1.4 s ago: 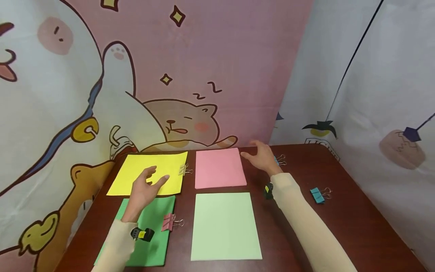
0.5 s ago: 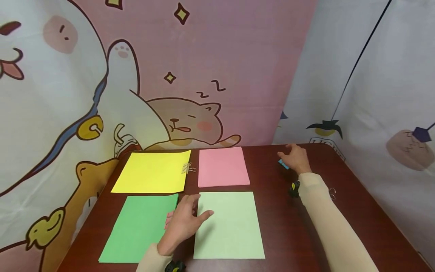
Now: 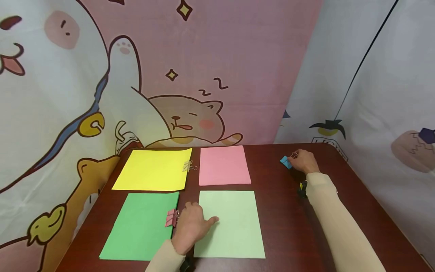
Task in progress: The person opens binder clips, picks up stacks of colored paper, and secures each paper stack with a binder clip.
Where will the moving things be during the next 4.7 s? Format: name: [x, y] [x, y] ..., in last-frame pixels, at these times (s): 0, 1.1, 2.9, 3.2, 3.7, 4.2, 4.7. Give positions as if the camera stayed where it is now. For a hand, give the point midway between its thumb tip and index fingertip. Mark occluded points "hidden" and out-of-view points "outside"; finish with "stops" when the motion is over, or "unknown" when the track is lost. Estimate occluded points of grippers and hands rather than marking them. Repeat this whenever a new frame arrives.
light green paper stack: [229, 223] [230, 223] [226, 221] [224, 220] [222, 215] [221, 208] [217, 196]
blue binder clip: [286, 162] [286, 161] [286, 171] [285, 173] [283, 171] [282, 166] [278, 166]
left hand: [212, 217] [217, 217] [207, 206] [208, 206] [207, 203] [206, 198] [201, 188]
right hand: [298, 157] [296, 160] [297, 165] [296, 167] [294, 166] [297, 162] [293, 162]

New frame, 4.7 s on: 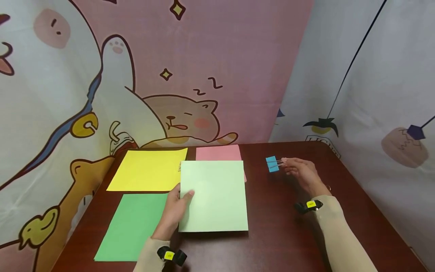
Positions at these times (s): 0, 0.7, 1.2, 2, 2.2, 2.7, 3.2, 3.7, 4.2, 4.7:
light green paper stack: [213, 195] [208, 185] [209, 184] [216, 185] [217, 185] [218, 184] [220, 188] [223, 207] [224, 219] [224, 222]
blue binder clip: [273, 164] [263, 169] [256, 171] [246, 176] [246, 176] [246, 178] [248, 182] [249, 198] [248, 210] [250, 214]
left hand: [197, 187] [190, 180] [192, 178] [199, 179] [199, 179] [200, 178] [202, 180] [205, 198] [206, 209] [202, 214]
right hand: [287, 160] [279, 165] [273, 167] [263, 170] [263, 171] [262, 174] [264, 179] [264, 195] [263, 208] [263, 211]

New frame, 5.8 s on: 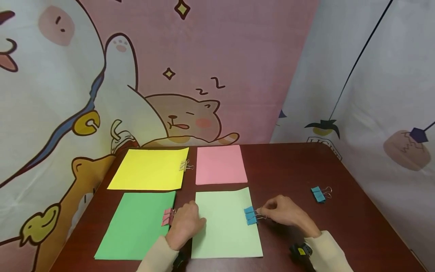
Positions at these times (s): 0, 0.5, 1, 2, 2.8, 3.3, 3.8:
left hand: [202, 218] [203, 213] [205, 193] [211, 162] [213, 165] stops
right hand: [264, 214] [266, 208] [280, 192] [325, 179] [330, 195] stops

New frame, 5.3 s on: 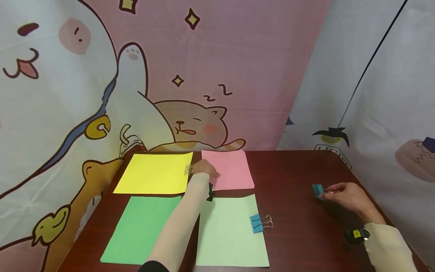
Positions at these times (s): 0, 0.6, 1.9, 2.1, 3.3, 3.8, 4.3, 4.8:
pink paper stack: [228, 170] [228, 170] [228, 163] [228, 161] [222, 163] [225, 167] [226, 170] [227, 170]
blue binder clip: [318, 191] [315, 186] [308, 179] [306, 177] [280, 166] [267, 165] [259, 167] [255, 169]
left hand: [218, 172] [220, 170] [218, 161] [217, 160] [211, 161] [212, 167] stops
right hand: [332, 193] [331, 186] [324, 178] [322, 176] [296, 166] [282, 164] [274, 166] [269, 168]

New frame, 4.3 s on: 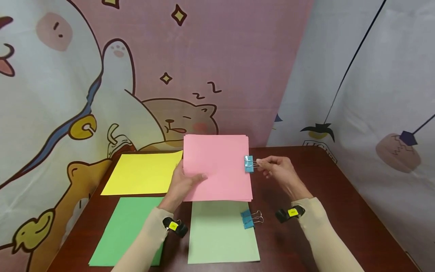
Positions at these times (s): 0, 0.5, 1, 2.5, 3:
blue binder clip: [249, 164] [245, 166] [244, 164] [236, 163] [236, 166]
right hand: [263, 162] [259, 164] [257, 163] [246, 161] [248, 164]

